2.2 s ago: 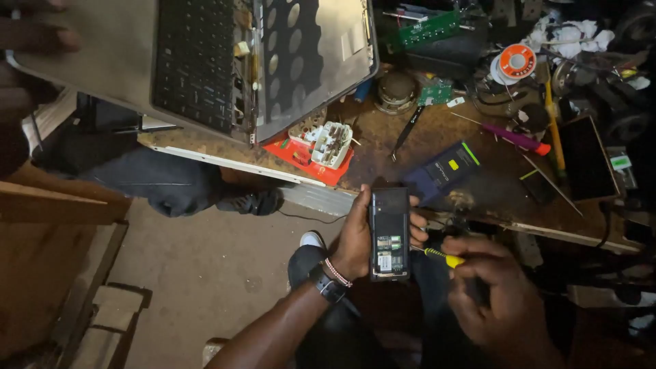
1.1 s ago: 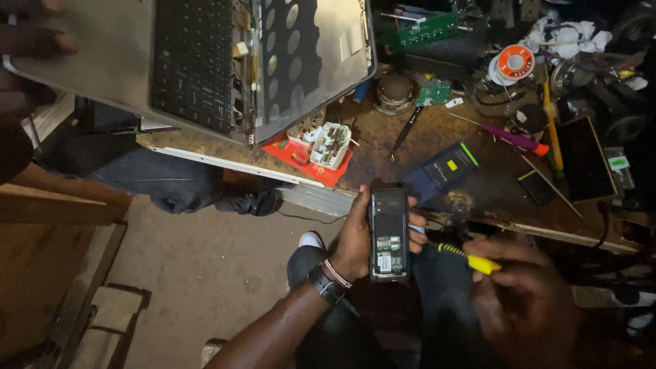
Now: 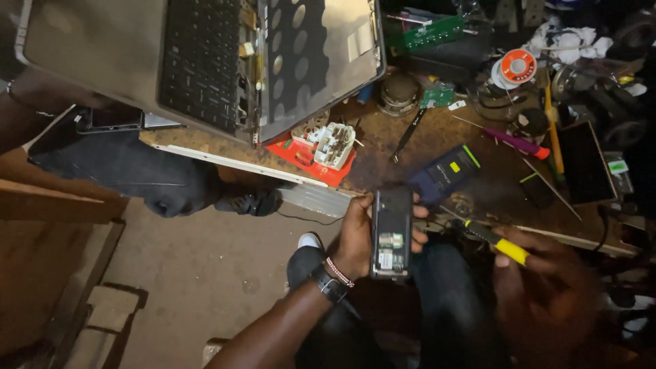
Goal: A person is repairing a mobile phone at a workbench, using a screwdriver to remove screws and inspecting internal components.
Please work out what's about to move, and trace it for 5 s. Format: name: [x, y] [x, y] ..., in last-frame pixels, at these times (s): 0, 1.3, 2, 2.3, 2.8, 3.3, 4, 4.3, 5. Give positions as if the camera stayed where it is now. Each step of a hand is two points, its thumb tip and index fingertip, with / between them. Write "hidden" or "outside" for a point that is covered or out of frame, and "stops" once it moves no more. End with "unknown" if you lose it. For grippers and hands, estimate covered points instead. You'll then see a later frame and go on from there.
black mobile phone with open back: [393, 232] [385, 214] [382, 214] [381, 214] [382, 212] [384, 215] [385, 227] [387, 221] [379, 212]
yellow and black screwdriver: [500, 244] [405, 272] [408, 271] [415, 268] [413, 276] [402, 273] [399, 295] [412, 285] [395, 273]
left hand: [374, 193]/[420, 199] [363, 186]/[415, 212] [359, 184]/[408, 212] [357, 184]/[408, 212] [359, 182]/[405, 203] [362, 194]/[406, 204] [364, 207]/[412, 207] [365, 203]/[406, 199] [356, 196]/[396, 191]
right hand: [508, 257]/[511, 258] [412, 287]/[413, 278] [415, 270]/[429, 269] [409, 270]/[430, 261] [410, 277]/[426, 265] [410, 274]/[427, 269] [407, 300]/[416, 303] [410, 290]/[424, 280] [405, 282]/[414, 284]

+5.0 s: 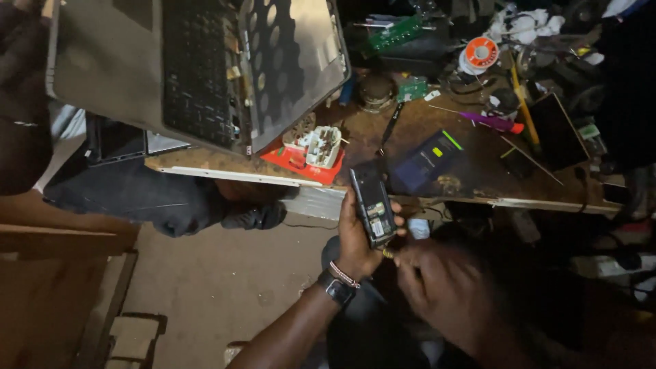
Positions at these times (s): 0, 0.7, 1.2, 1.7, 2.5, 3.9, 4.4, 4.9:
black mobile phone with open back: [372, 203] [375, 203] [375, 203] [377, 202] [377, 201] [380, 203] [381, 203] [392, 201]
yellow and black screwdriver: [391, 254] [391, 251] [396, 251] [400, 251] [406, 254] [410, 258] [420, 255] [442, 194]
left hand: [348, 191]/[385, 182] [351, 189]/[395, 186] [351, 190]/[394, 185] [353, 188]/[399, 184] [350, 188]/[400, 183] [356, 190]/[402, 186] [356, 190]/[405, 186] [365, 180]/[417, 181]
right hand: [401, 261]/[410, 262] [407, 271]/[400, 257] [403, 262]/[399, 254] [408, 265]/[410, 257] [416, 271]/[419, 261] [411, 272]/[417, 255] [418, 266]/[431, 252] [446, 198]/[447, 204]

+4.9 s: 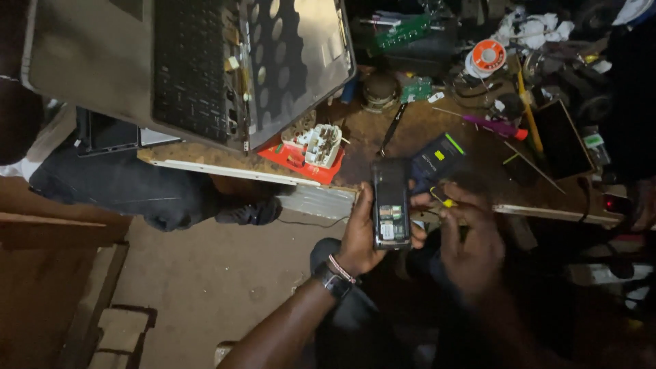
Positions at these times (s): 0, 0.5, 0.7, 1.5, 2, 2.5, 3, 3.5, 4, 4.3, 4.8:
black mobile phone with open back: [392, 204] [390, 200] [384, 200] [376, 199] [370, 199] [369, 197] [366, 195] [370, 197] [374, 201] stops
yellow and black screwdriver: [444, 200] [464, 224] [459, 263] [425, 255] [424, 244] [408, 240] [415, 240] [431, 239] [445, 242] [442, 248] [437, 247]
left hand: [364, 182]/[417, 184] [363, 177]/[417, 179] [354, 178]/[411, 176] [353, 180]/[402, 178] [346, 182]/[391, 181] [347, 180]/[392, 180] [343, 178]/[386, 177] [347, 181]/[392, 178] [349, 183]/[400, 187] stops
right hand: [447, 204]/[448, 211] [468, 229]/[471, 234] [463, 270]/[464, 273] [425, 270]/[439, 260] [423, 242]/[437, 242] [414, 243]/[429, 244] [432, 261]/[428, 245] [434, 248]/[444, 237] [438, 246]/[459, 235] [438, 246]/[454, 243] [425, 259]/[453, 243]

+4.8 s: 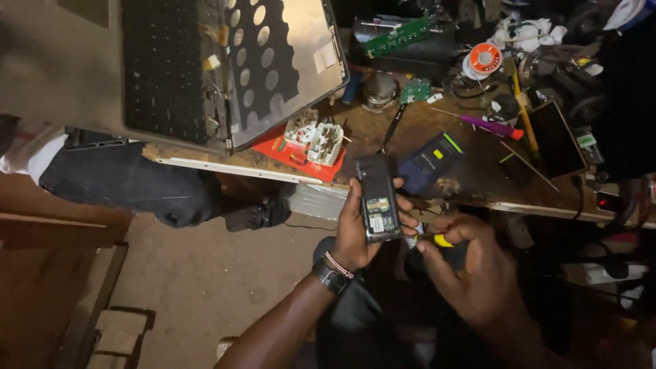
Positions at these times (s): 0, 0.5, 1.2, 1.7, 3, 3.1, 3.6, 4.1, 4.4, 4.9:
black mobile phone with open back: [377, 198] [379, 199] [379, 198] [396, 195] [373, 188] [372, 187] [371, 190] [369, 196] [385, 200] [387, 204]
yellow and black screwdriver: [437, 240] [438, 243] [470, 236] [447, 206] [442, 142] [432, 157] [415, 136] [420, 137] [428, 129] [444, 113]
blue phone back cover with battery: [429, 162] [429, 162] [429, 162] [429, 162] [415, 149] [413, 150] [400, 155] [386, 148] stops
left hand: [352, 181]/[403, 182] [352, 182]/[405, 184] [357, 184]/[400, 183] [372, 181]/[422, 182] [363, 175]/[388, 179] [361, 177]/[386, 177] [361, 182]/[384, 188] [354, 184]/[380, 191] [362, 190]/[405, 177] [365, 189]/[414, 183]
right hand: [425, 252]/[452, 236] [439, 261]/[450, 256] [467, 242]/[494, 255] [445, 215]/[451, 224] [425, 153]/[448, 134] [421, 158]/[438, 134] [405, 163]/[409, 138] [401, 141]/[406, 124] [443, 110]/[439, 101] [437, 148]/[438, 153]

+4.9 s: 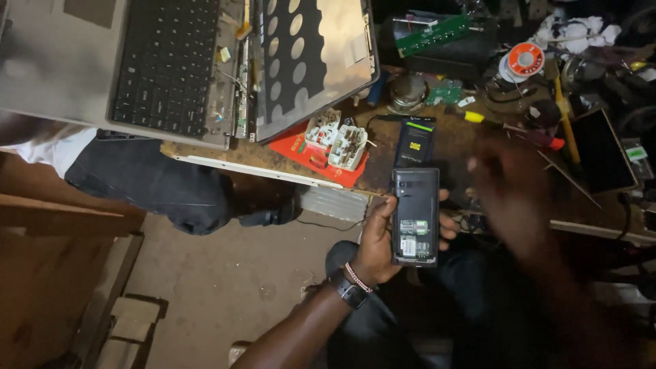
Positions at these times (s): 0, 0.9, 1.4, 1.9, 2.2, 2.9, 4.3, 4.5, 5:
black mobile phone with open back: [416, 216] [410, 231] [401, 231] [399, 231] [401, 230] [405, 236] [426, 238] stops
yellow and black screwdriver: [482, 120] [475, 157] stops
left hand: [394, 199]/[445, 194] [394, 211]/[414, 231] [381, 210]/[404, 222] [377, 209]/[401, 223] [383, 209]/[405, 231] [419, 228]/[411, 229] [434, 238]/[430, 221] [434, 235]/[423, 231] [426, 227]/[428, 204]
right hand: [474, 158]/[472, 164] [427, 284]/[421, 257] [425, 281]/[421, 263] [418, 283]/[419, 262] [423, 282]/[418, 264] [426, 289]/[422, 273] [449, 289]/[455, 288] [448, 287]/[453, 285] [446, 283]/[450, 278]

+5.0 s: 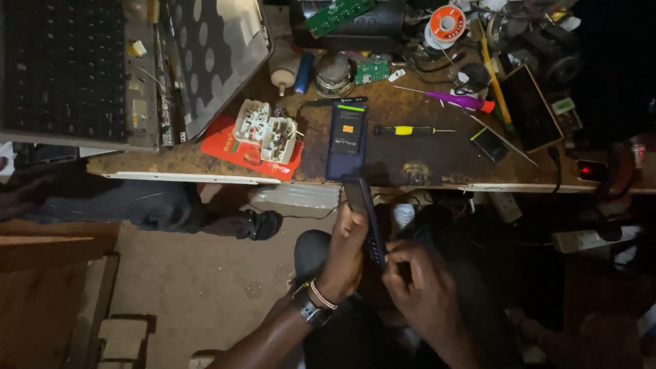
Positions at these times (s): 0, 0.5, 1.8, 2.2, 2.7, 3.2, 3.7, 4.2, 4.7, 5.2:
black mobile phone with open back: [367, 222] [371, 223] [387, 234] [394, 247] [400, 252] [404, 259] [419, 285] [424, 295] [426, 301] [426, 300]
left hand: [359, 212]/[367, 186] [354, 215]/[378, 209] [404, 249]/[393, 219] [411, 269]/[381, 244] [412, 275]/[385, 247] [415, 283]/[387, 250] [418, 307]/[404, 266] [424, 316]/[408, 275] [424, 321]/[416, 274] [424, 322]/[424, 265]
right hand: [391, 264]/[394, 258] [394, 252]/[393, 243] [422, 228]/[414, 214] [435, 251]/[429, 247] [435, 251]/[430, 241] [433, 232]/[420, 226] [459, 261]/[445, 266] [457, 282]/[449, 275] [443, 281]/[434, 274] [411, 262]/[419, 252]

